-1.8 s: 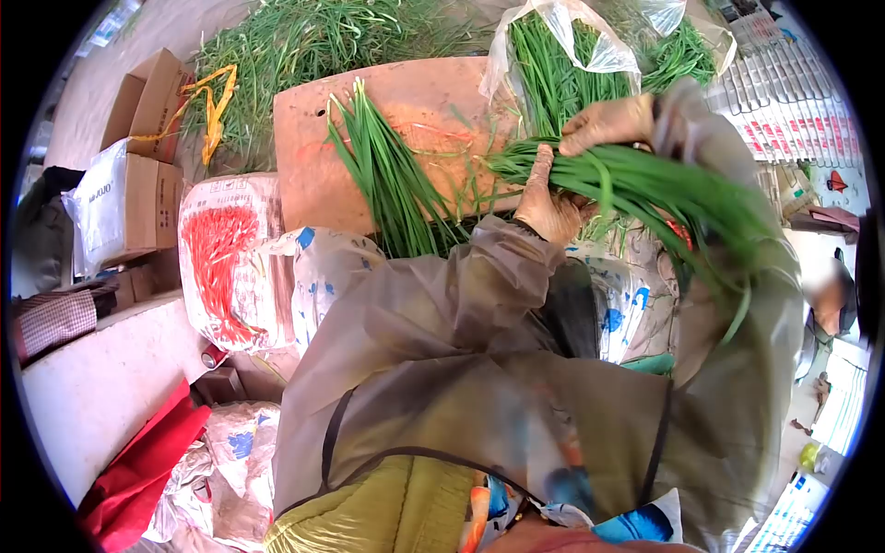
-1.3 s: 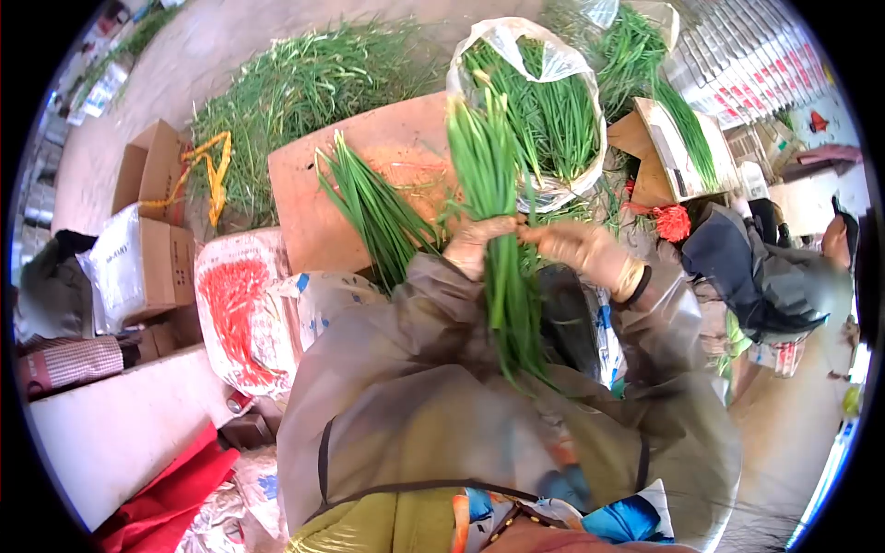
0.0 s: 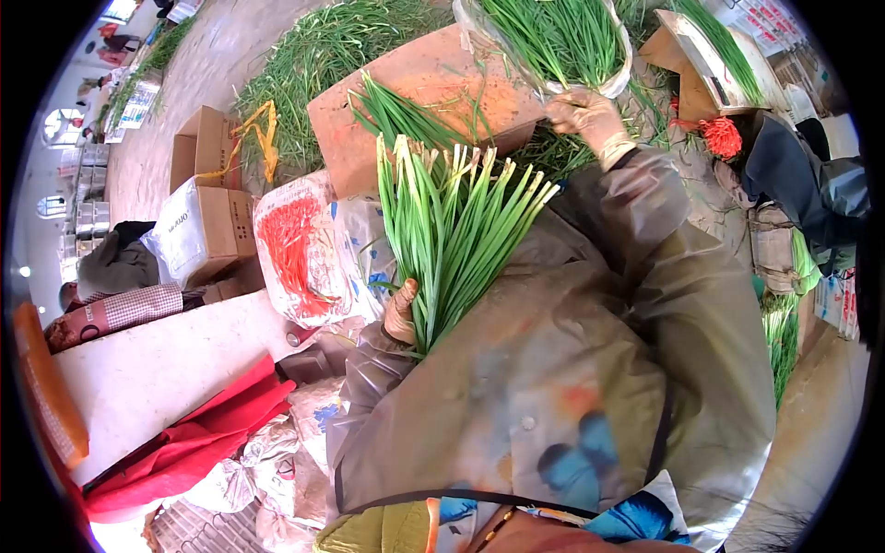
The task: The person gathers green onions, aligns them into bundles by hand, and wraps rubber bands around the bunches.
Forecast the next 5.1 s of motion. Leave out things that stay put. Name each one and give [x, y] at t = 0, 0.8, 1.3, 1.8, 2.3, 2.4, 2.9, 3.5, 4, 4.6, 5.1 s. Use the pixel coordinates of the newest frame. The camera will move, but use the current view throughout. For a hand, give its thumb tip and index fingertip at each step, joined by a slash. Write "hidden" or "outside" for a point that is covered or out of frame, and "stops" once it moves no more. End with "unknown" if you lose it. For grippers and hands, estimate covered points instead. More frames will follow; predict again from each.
bunch of green onions: [445, 235] [450, 236] [445, 244] [437, 246] [426, 248] [424, 249] [423, 252] [434, 252] [428, 249] [429, 233] [438, 235]
right hand: [554, 114]/[553, 108] [469, 145]/[466, 131] [543, 79]/[546, 76] [476, 141]/[480, 131] [488, 179]/[483, 175] [493, 194]/[483, 186] [507, 227]/[501, 208] [511, 167]/[499, 154] [590, 107]/[587, 102] [449, 168]/[439, 161] [444, 165]/[428, 151]

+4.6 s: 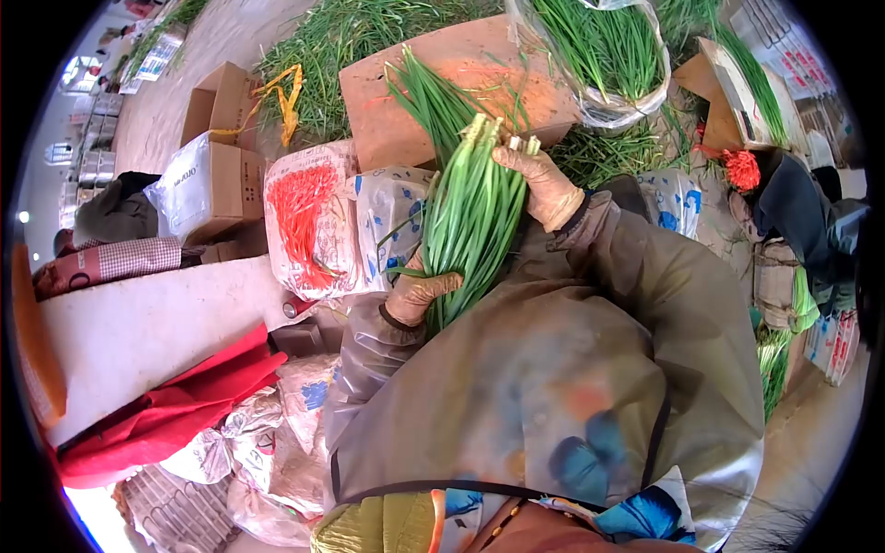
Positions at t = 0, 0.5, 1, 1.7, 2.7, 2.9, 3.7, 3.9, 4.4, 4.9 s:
bunch of green onions: [470, 214] [482, 217] [479, 214] [459, 223] [526, 194] [583, 138] [508, 197] [501, 201] [513, 191] [513, 196]
left hand: [462, 280]/[461, 235] [455, 262]/[457, 209] [464, 219]/[457, 189] [393, 208]/[399, 191] [404, 186]/[406, 166] [397, 183]/[412, 159] [444, 195]/[457, 160] [458, 200]/[477, 172] [470, 185]/[490, 161] [477, 185]/[487, 163]
right hand: [503, 151]/[490, 143] [501, 147]/[482, 130] [498, 152]/[489, 137] [491, 155]/[480, 145] [583, 65]/[580, 63] [576, 59]/[575, 56] [475, 141]/[475, 141] [476, 145]/[481, 148] [497, 124]/[495, 98] [498, 133]/[492, 115]

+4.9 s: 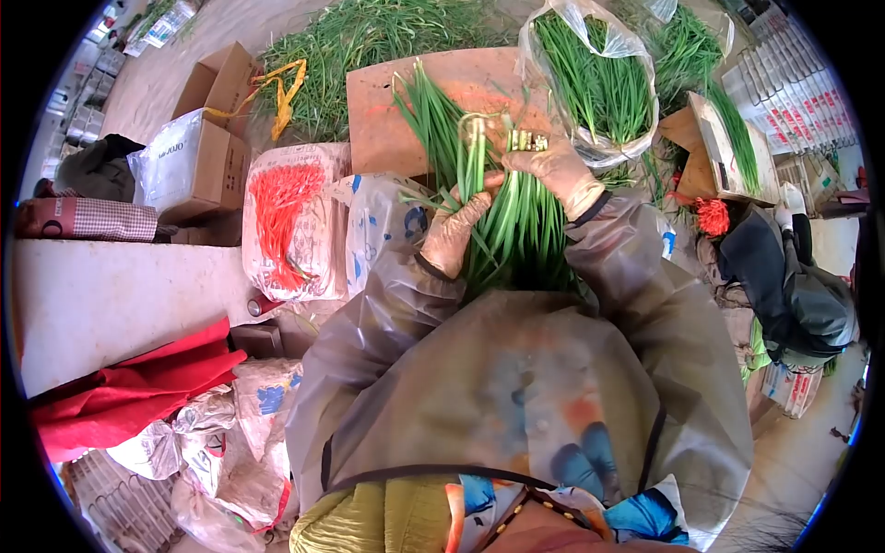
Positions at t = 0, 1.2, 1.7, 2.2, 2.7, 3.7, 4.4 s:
bunch of green onions: [514, 214] [519, 220] [530, 233] [639, 202] [691, 142] [513, 233] [493, 157]
left hand: [486, 198]/[495, 181] [496, 186]/[494, 183] [470, 154]/[483, 161] [544, 178]/[542, 164] [569, 257]/[566, 236] [541, 203]/[561, 181] [508, 102]/[498, 71]
right hand: [509, 155]/[506, 137] [504, 176]/[504, 164] [532, 188]/[529, 178] [739, 129]/[732, 120] [757, 67]/[756, 57] [549, 79]/[547, 75] [522, 99]/[514, 73]

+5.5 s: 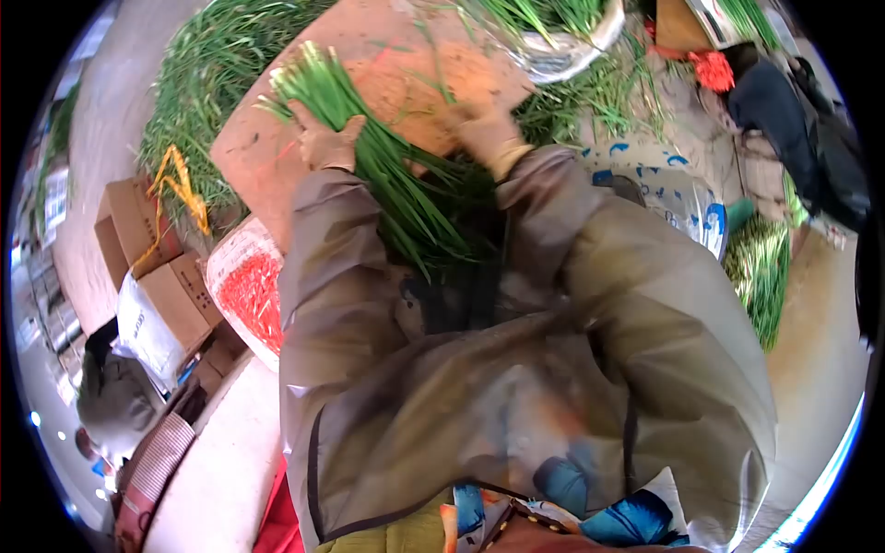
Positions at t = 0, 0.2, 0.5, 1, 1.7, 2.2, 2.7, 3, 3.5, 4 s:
bunch of green onions: [371, 152] [375, 158] [370, 151] [373, 156] [354, 134] stops
handful of loose green leaf scraps: hidden [526, 142] [526, 142] [574, 122] [626, 210] hidden hidden hidden hidden hidden
left hand: [364, 121]/[290, 105] [365, 118]/[292, 101] [362, 119]/[292, 102] [353, 117]/[284, 106] [563, 221]/[562, 187] [528, 221]/[528, 181] [520, 199]/[517, 161] [524, 207]/[522, 169] [526, 211]/[522, 175] [524, 201]/[521, 166]
right hand: [447, 123]/[450, 115] [541, 148]/[538, 144] [467, 175]/[466, 163] [589, 142]/[588, 130] [651, 155]/[631, 155] [580, 53]/[580, 56] [587, 7]/outside [559, 18]/outside [569, 13]/outside outside

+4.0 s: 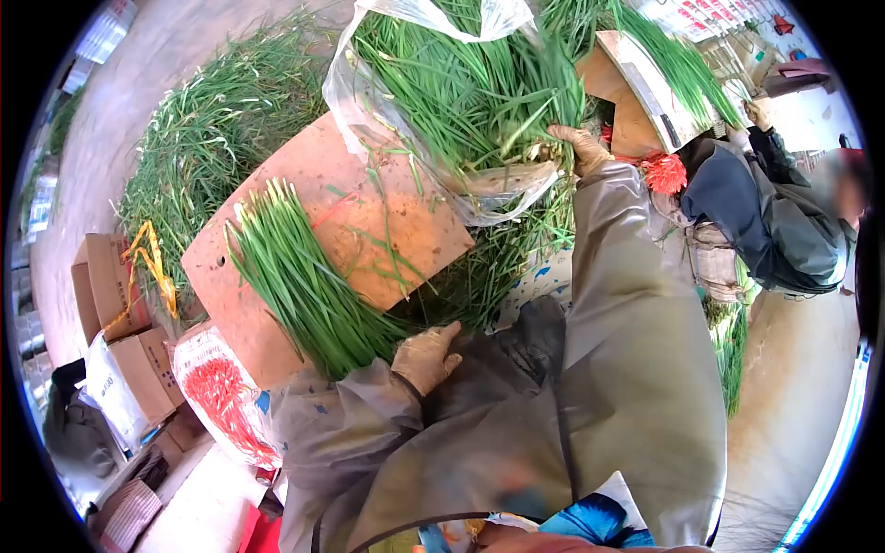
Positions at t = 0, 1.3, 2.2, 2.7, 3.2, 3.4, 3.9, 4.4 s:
bunch of green onions: [550, 97] [492, 306] [413, 264] [428, 416] [365, 535] [391, 514] [395, 510] [390, 522]
left hand: [456, 358]/[456, 324] [475, 338]/[487, 306] [364, 273]/[407, 232] [453, 476]/[454, 448] outside/[396, 544] [418, 545]/[408, 523] [413, 545]/[415, 519] outside/[426, 516]
right hand: [550, 131]/[546, 132] [675, 302]/[669, 267] [461, 266]/[460, 251] [496, 444]/[417, 391] [536, 333]/[535, 287] [467, 478]/[452, 413] [486, 442]/[484, 425] [507, 383]/[509, 344]

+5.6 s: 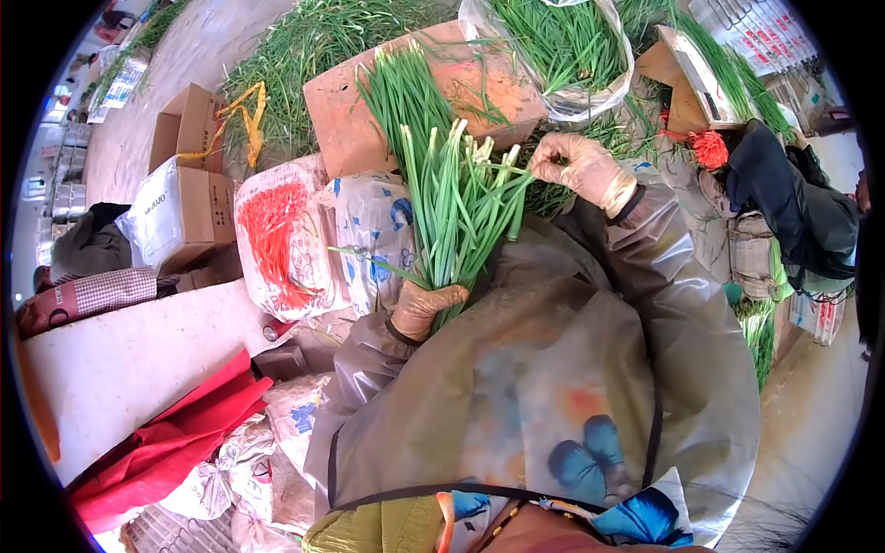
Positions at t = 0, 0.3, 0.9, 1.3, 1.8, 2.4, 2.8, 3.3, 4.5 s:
left hand: [467, 297]/[457, 249] [475, 293]/[458, 243] [473, 299]/[464, 253] [468, 296]/[462, 257] [465, 295]/[460, 254] [451, 294]/[448, 259] [446, 295]/[448, 267] [427, 282]/[453, 273] [475, 266]/[465, 224]
right hand: [535, 173]/[536, 166] [488, 180]/[505, 135] [476, 175]/[490, 140] [471, 189]/[473, 168] [621, 111]/[624, 98] [622, 99]/[625, 91] [513, 160]/[518, 129] [643, 101]/[628, 109] [461, 156]/[455, 152]

